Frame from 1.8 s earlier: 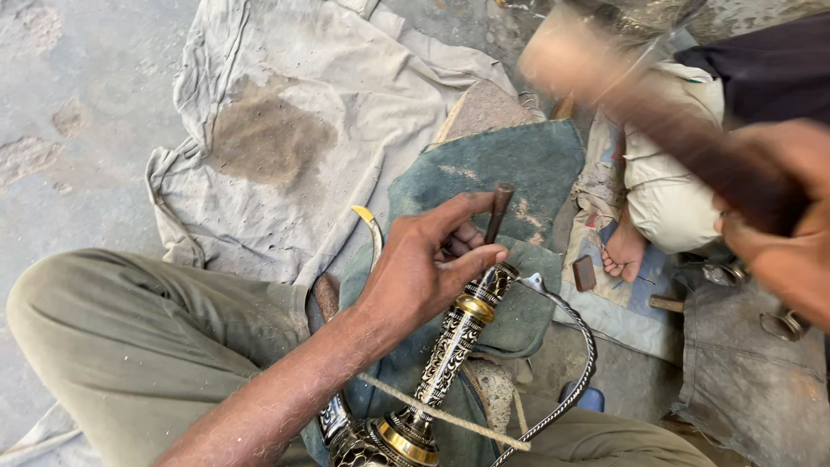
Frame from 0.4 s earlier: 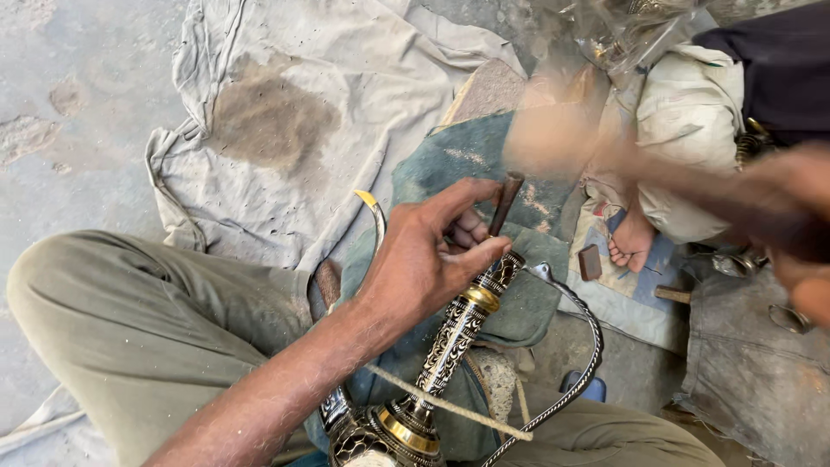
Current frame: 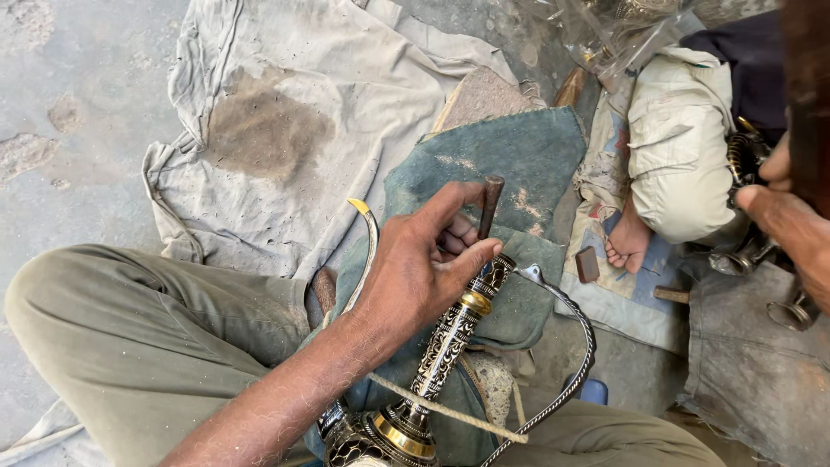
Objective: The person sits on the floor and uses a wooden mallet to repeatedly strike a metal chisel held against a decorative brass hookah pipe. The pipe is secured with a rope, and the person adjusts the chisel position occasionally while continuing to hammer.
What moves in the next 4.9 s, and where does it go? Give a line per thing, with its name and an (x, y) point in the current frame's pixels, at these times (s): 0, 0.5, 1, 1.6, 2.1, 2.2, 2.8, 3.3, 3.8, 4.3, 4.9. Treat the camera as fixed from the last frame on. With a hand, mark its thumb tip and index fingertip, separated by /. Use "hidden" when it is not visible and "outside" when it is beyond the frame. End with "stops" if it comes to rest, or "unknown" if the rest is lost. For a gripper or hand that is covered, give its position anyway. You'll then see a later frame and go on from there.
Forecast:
wooden mallet stick: (811, 97) (645, 199) (716, 315) (620, 260) (616, 219) (598, 221) (658, 194) (625, 203) (662, 257) (629, 299) (665, 273)
metal chisel: (489, 210) (499, 219) (534, 240) stops
left hand: (495, 252)/(486, 199) (501, 255)/(499, 201) (518, 275)/(529, 232) (515, 277)/(541, 228) (513, 279)/(532, 231) (515, 282)/(534, 240) (511, 284)/(528, 240) (518, 284)/(531, 241) (513, 280)/(533, 237) (512, 281)/(540, 232) (516, 278)/(543, 230)
right hand: (748, 200)/(751, 180) (710, 237)/(710, 183) (660, 326)/(701, 269) (612, 331)/(650, 267) (611, 293)/(647, 241) (603, 306)/(636, 232) (605, 282)/(637, 220) (611, 308)/(634, 266) (605, 328)/(614, 329) (610, 322)/(631, 325) (616, 326)/(641, 326)

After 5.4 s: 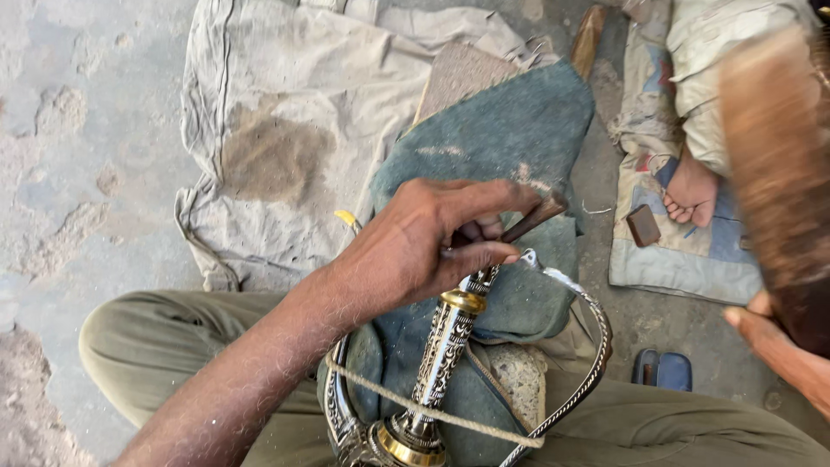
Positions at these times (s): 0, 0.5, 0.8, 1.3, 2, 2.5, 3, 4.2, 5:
wooden mallet stick: (785, 195) (694, 256) (757, 205) (659, 209) (651, 210) (676, 204) (819, 186) (632, 162) (628, 134)
metal chisel: (532, 221) (529, 224) (530, 208) (531, 214) (532, 218) (539, 217) (538, 216) (531, 204) (532, 199)
left hand: (522, 258)/(540, 198) (520, 259)/(538, 199) (522, 252)/(536, 199) (516, 256)/(534, 198) (522, 257)/(541, 197) (523, 260)/(544, 200) (520, 258)/(545, 192) (521, 247)/(533, 182) (516, 247)/(530, 187)
right hand: (708, 307)/(725, 282) (706, 317)/(727, 298) (718, 316)/(721, 260) (684, 274)/(689, 212) (670, 266)/(686, 205) (690, 282)/(694, 226) (721, 301)/(722, 258) (667, 237)/(652, 165) (648, 221)/(648, 138)

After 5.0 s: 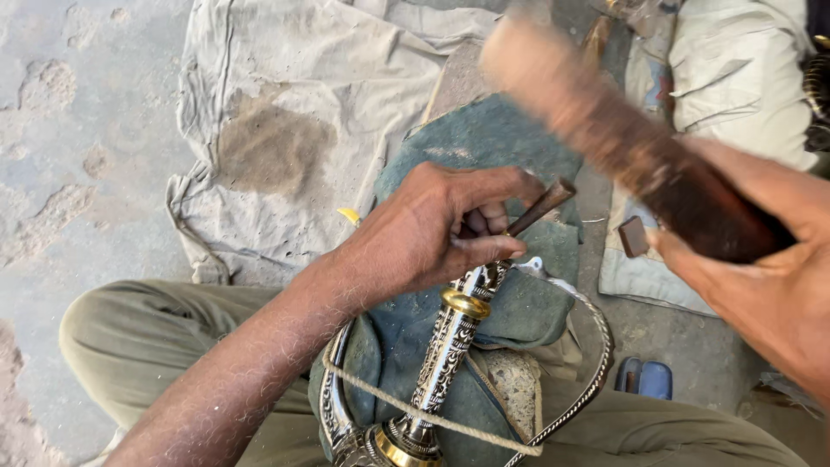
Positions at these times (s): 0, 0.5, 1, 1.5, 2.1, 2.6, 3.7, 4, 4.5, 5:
wooden mallet stick: (635, 149) (789, 146) (734, 194) (706, 372) (728, 356) (705, 445) (625, 193) (658, 265) (702, 359) (664, 301)
metal chisel: (539, 209) (540, 214) (537, 210) (539, 237) (551, 263) (552, 247) (504, 236) (491, 241) (529, 249) (542, 262)
left hand: (521, 256)/(539, 196) (523, 260)/(541, 196) (518, 254)/(541, 189) (523, 278)/(530, 235) (522, 294)/(558, 242) (536, 281)/(560, 242) (507, 277)/(508, 229) (494, 278)/(487, 244) (514, 284)/(536, 235) (516, 292)/(551, 239)
right hand: (651, 236)/(655, 154) (686, 281)/(698, 223) (706, 296)/(726, 237) (730, 343)/(788, 292) (645, 403)/(669, 378) (652, 397)/(675, 354) (650, 279)/(659, 215) (657, 263)/(672, 210) (663, 341)/(685, 314) (631, 390)/(637, 360)

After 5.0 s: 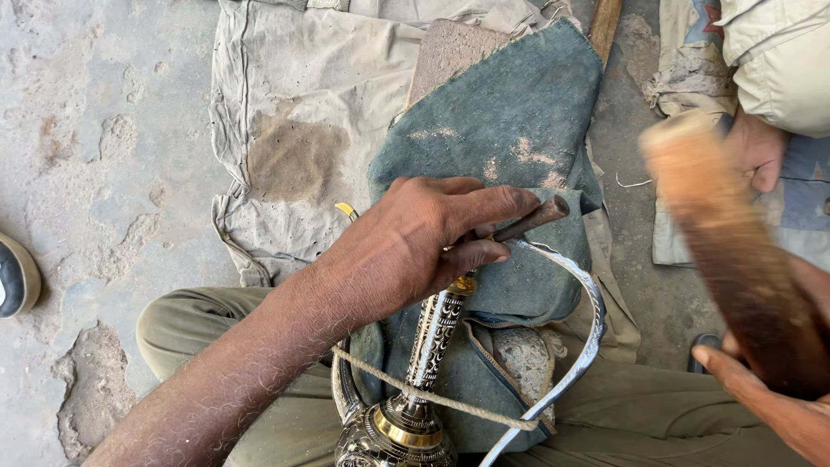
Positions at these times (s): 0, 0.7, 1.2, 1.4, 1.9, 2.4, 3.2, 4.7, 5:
wooden mallet stick: (739, 259) (693, 271) (746, 245) (745, 243) (819, 310) (806, 339) (714, 240) (770, 316) (765, 396)
left hand: (506, 257)/(535, 195) (503, 259)/(534, 201) (508, 257)/(539, 204) (505, 258)/(534, 207) (508, 256)/(541, 202) (513, 252)/(541, 191) (506, 257)/(537, 197) (517, 245)/(535, 177) (511, 249)/(535, 196)
right hand: (706, 366)/(711, 331) (699, 336)/(705, 265) (691, 331)/(729, 295) (702, 338)/(733, 297) (723, 335)/(734, 296) (735, 322)/(751, 291) (736, 313)/(750, 285) (735, 308)/(777, 261) (744, 329)/(754, 317)

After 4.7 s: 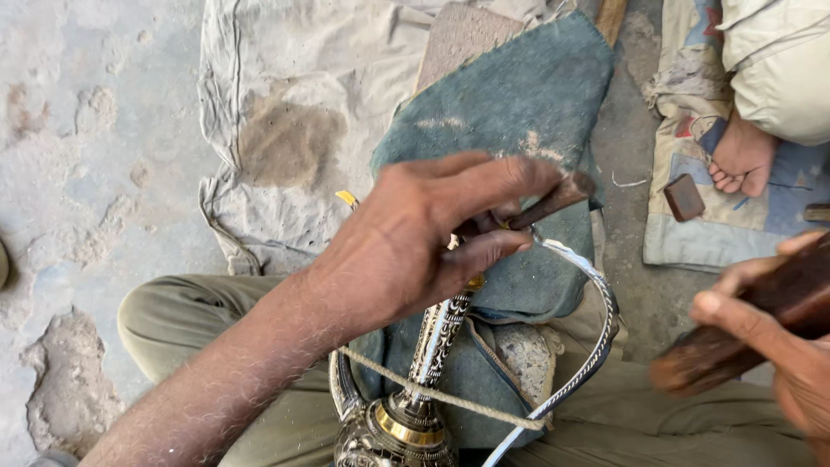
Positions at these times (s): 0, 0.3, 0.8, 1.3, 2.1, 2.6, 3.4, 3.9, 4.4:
wooden mallet stick: (759, 318) (750, 395) (765, 249) (780, 223) (784, 168) (740, 138) (676, 225) (654, 242) (731, 226)
metal chisel: (550, 204) (551, 211) (559, 210) (557, 215) (500, 197) (465, 224) (292, 255) (476, 193) (520, 183)
left hand: (534, 242)/(559, 172) (520, 245)/(549, 192) (521, 247)/(561, 190) (523, 246)/(561, 193) (499, 239)/(470, 216) (488, 248)/(462, 235) (311, 280)/(300, 255) (483, 242)/(464, 212) (517, 229)/(524, 164)
right hand: (725, 310)/(768, 265) (732, 330)/(742, 319) (690, 341)/(714, 304) (684, 338)/(721, 314) (704, 343)/(724, 297) (731, 260)/(765, 239) (616, 277)/(635, 241) (613, 283)/(624, 249) (668, 295)/(694, 239)

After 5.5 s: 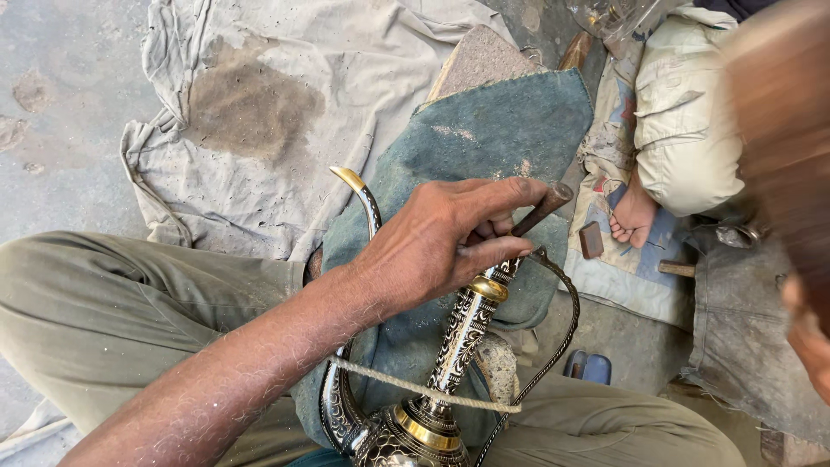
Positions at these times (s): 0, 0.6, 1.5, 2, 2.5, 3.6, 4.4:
wooden mallet stick: (785, 156) (803, 169) (829, 316) (738, 273) (777, 262) (752, 216) (747, 223)
metal chisel: (539, 213) (546, 217) (554, 225) (551, 232) (560, 230) (558, 197) (575, 207)
left hand: (531, 254)/(545, 189) (530, 256)/(557, 192) (529, 261)/(560, 202) (534, 263)/(568, 205) (542, 264)/(578, 211) (548, 239)/(559, 179) (551, 250)/(592, 183)
right hand: (810, 310)/(764, 303) (801, 317)/(755, 305) (809, 338)/(762, 318) (819, 337)/(770, 317) (773, 323)/(782, 316) (781, 308)/(780, 295) (772, 312)/(776, 276)

